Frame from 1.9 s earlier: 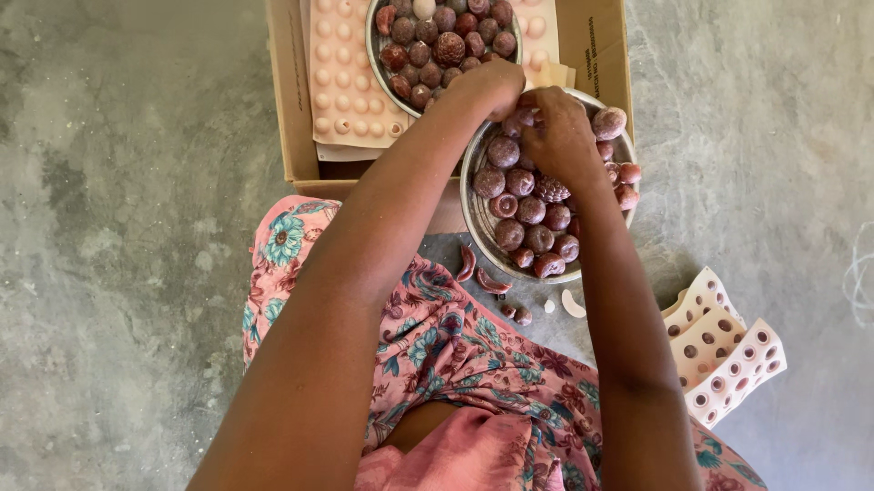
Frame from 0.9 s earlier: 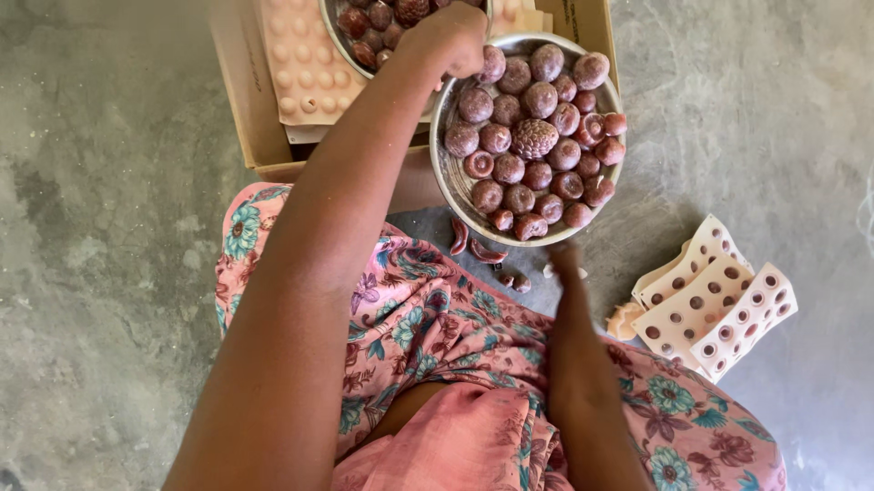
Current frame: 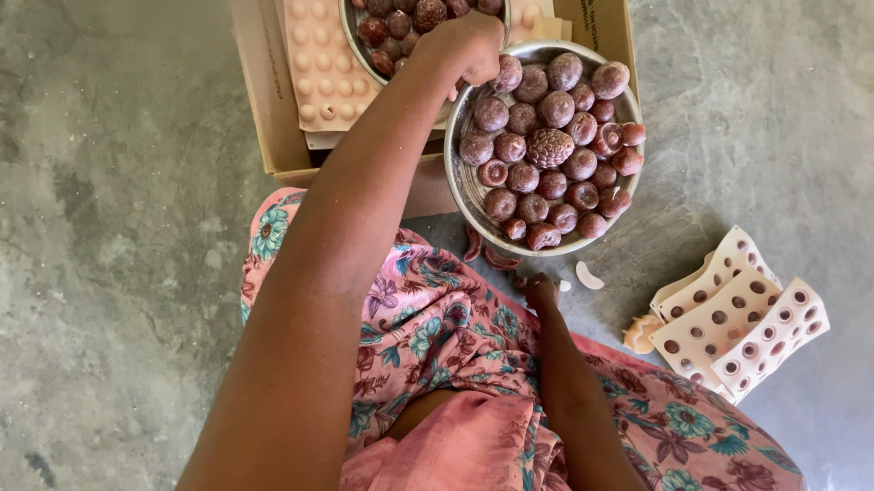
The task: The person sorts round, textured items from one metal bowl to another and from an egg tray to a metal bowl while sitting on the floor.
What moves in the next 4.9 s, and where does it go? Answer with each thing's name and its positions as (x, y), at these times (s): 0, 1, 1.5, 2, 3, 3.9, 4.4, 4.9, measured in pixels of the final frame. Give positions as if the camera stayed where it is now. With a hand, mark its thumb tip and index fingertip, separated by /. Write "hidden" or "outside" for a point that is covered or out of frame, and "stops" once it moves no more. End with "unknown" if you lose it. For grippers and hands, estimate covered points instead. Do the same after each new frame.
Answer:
small dark red round piece: (519, 282) (632, 160) (462, 174) stops
right hand: (519, 288)/(528, 275) (624, 172)/(638, 157) (496, 189)/(514, 166) (479, 220)/(470, 189) (530, 236)/(527, 238) (553, 274)/(567, 271) (582, 287)/(606, 273) (535, 267)/(549, 256)

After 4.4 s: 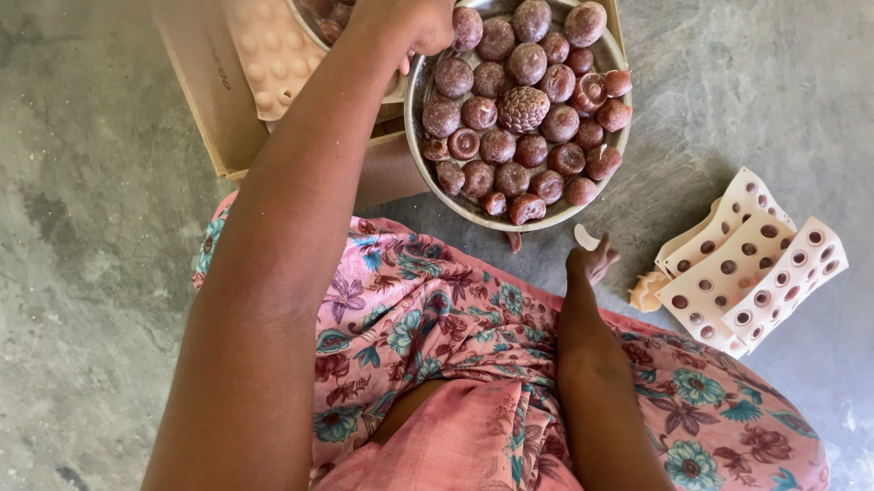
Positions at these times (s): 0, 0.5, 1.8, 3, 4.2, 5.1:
white crescent piece: (586, 239) hidden (557, 141) (517, 153) (536, 150) (536, 150)
right hand: (581, 253)/(605, 236) (531, 237)/(544, 224) (555, 150)/(596, 134) (551, 151)/(555, 147) (596, 127)/(604, 131) (491, 200)/(488, 202)

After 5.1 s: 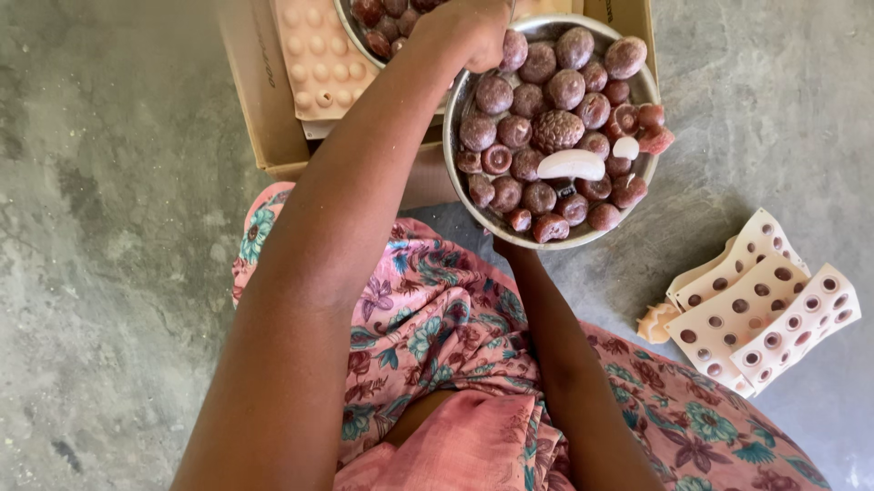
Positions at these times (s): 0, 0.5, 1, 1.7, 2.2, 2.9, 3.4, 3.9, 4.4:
small pale pink ball: hidden hidden (703, 135) (513, 84) stops
short red wedge with pale edge: hidden hidden (676, 181) (590, 130) (514, 84) (542, 33) (551, 45) (547, 41) (535, 35)
right hand: (509, 212)/(505, 214) (533, 222)/(530, 220) (697, 145)/(716, 143) (542, 71)/(551, 70) (528, 90)/(532, 64) (556, 47)/(557, 10) (559, 30)/(570, 17) (562, 38)/(564, 32) (590, 49)/(586, 29)

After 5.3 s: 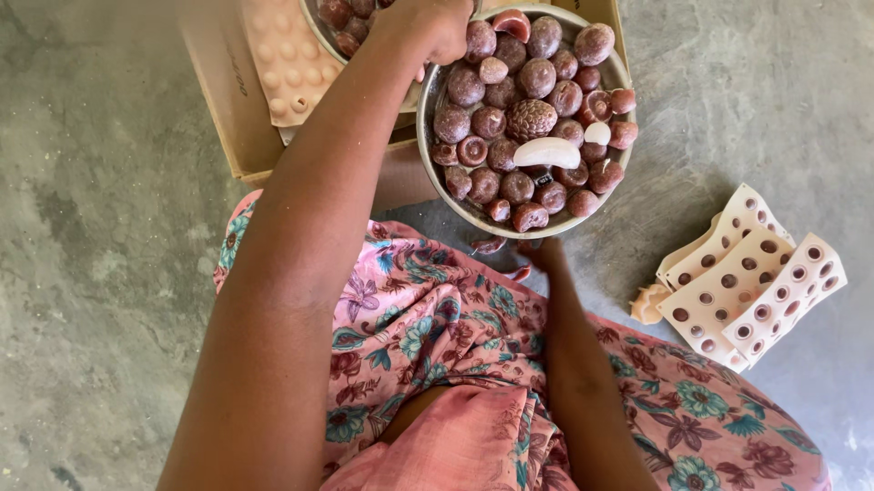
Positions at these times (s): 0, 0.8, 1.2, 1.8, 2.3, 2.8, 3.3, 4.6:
dark red crescent piece: (488, 245) (483, 242) (523, 232) (660, 197) (581, 134) (529, 116) (488, 127) (491, 126)
red crescent piece: hidden hidden hidden (698, 139) (604, 88) (574, 101) stops
right hand: (529, 233)/(541, 226) (489, 230)/(495, 225) (499, 234)/(491, 233) (665, 143)/(663, 128) (589, 101)/(588, 79) (555, 140)/(562, 132) (494, 165)/(516, 149) (523, 217)/(526, 214)

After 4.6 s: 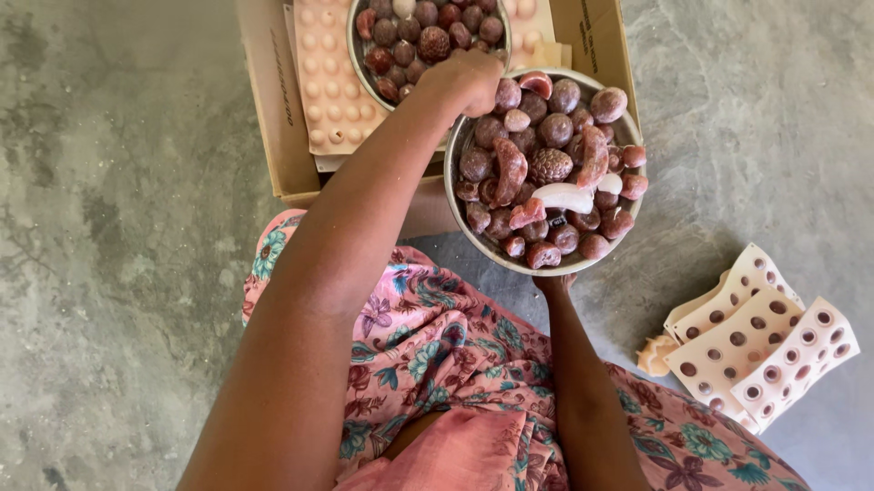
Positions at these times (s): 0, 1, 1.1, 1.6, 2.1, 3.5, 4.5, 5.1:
slim red crescent piece: hidden hidden hidden (581, 127) (536, 142) stops
wide red crescent piece: hidden hidden hidden hidden (622, 144) (581, 107) stops
pinkish red crescent piece: hidden (517, 293) (517, 293) (517, 293) (517, 293) (517, 293) (636, 167) (607, 190)
right hand: (539, 251)/(542, 248) (570, 236)/(565, 237) (607, 217)/(607, 207) (568, 149)/(598, 130) (638, 137)/(635, 93) (519, 281)/(540, 263) (651, 179)/(659, 172) (636, 172)/(643, 190)

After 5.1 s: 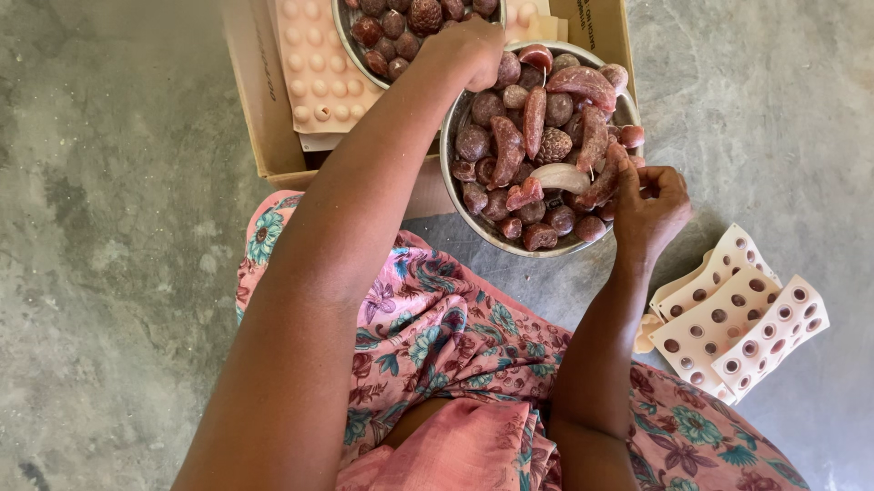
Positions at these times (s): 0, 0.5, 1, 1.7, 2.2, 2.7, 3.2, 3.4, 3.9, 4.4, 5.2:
glossy dark red wedge: hidden hidden hidden (600, 223) (544, 219) (556, 220) (568, 215) (580, 223) (562, 221) (556, 218) (546, 214)
right hand: (631, 158)/(637, 177) (548, 214)/(552, 217) (529, 245)/(540, 239) (616, 209)/(618, 205) (572, 213)/(582, 203) (560, 228)/(581, 214) (567, 230)/(582, 219) (567, 220)/(587, 214) (570, 237)/(575, 210) (555, 231)/(571, 199) (553, 229)/(557, 199)

